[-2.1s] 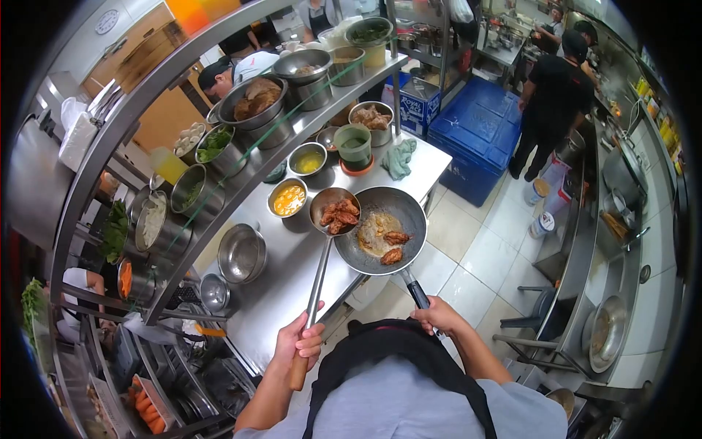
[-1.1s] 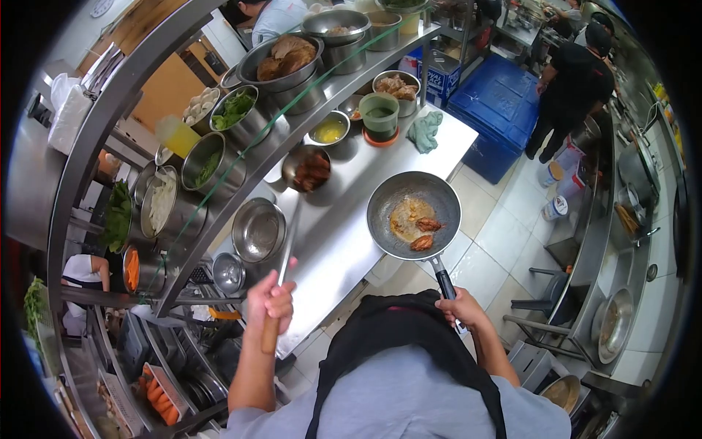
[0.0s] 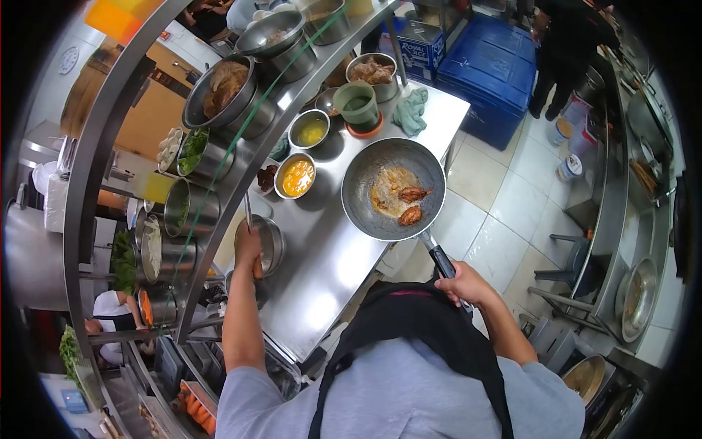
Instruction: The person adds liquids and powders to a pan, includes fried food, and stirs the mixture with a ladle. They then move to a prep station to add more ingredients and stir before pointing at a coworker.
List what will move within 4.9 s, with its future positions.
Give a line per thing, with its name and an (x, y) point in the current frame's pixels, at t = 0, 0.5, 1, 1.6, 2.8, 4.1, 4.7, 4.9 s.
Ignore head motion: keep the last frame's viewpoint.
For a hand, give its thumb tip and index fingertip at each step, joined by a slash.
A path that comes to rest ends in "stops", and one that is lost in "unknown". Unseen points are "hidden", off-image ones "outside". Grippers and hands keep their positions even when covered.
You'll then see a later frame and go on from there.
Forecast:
gray frying pan with black handle: (394, 190) (388, 178) (364, 175) (362, 177) (363, 181) (408, 183) stops
steel ladle with wooden handle: (248, 209) (278, 230) (345, 236) (317, 231) (342, 233) (239, 217) stops
glazed chicken wing: (412, 194) (407, 179) (389, 181) (378, 201) (376, 158) hidden hidden hidden
glazed chicken wing: (410, 215) (409, 199) (385, 199) (363, 212) (367, 168) hidden hidden hidden
left hand: (255, 226)/(255, 227) (270, 274)/(277, 264) (333, 293)/(325, 268) (304, 289)/(298, 261) (326, 265)/(338, 257) (241, 226)/(244, 225) (248, 235)/(237, 221) (248, 240)/(238, 226)
right hand: (438, 285)/(446, 284) (442, 265)/(449, 260) (429, 256)/(436, 251) (431, 258)/(435, 255) (421, 260)/(428, 257) (448, 274)/(457, 268) stops

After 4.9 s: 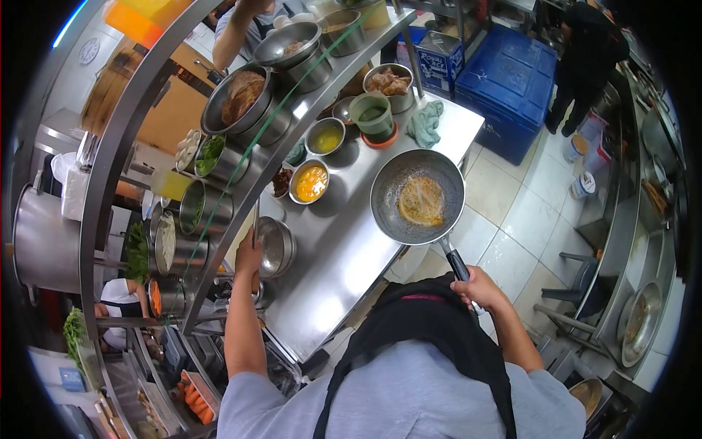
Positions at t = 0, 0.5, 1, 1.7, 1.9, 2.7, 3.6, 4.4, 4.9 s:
gray frying pan with black handle: (418, 198) (405, 193) (392, 191) (381, 202) (387, 206) (472, 190) (536, 147) (563, 130) (574, 131)
steel ladle with wooden handle: (257, 217) (257, 220) (255, 225) (359, 258) (364, 259) (445, 228) (523, 167) (560, 162) (574, 163)
left hand: (259, 241)/(251, 227) (262, 244)/(252, 229) (263, 256)/(254, 241) (342, 307)/(344, 288) (346, 302)/(352, 284) (431, 257)/(435, 240) (506, 196)/(506, 191) (530, 42)/(514, 8) (533, 113)/(531, 99)
right hand: (453, 286)/(458, 283) (447, 282)/(454, 278) (438, 279)/(445, 275) (430, 293)/(438, 290) (431, 302)/(440, 299) (499, 288)/(507, 285) (551, 226)/(554, 224) (574, 193)/(577, 193) (590, 197)/(584, 198)

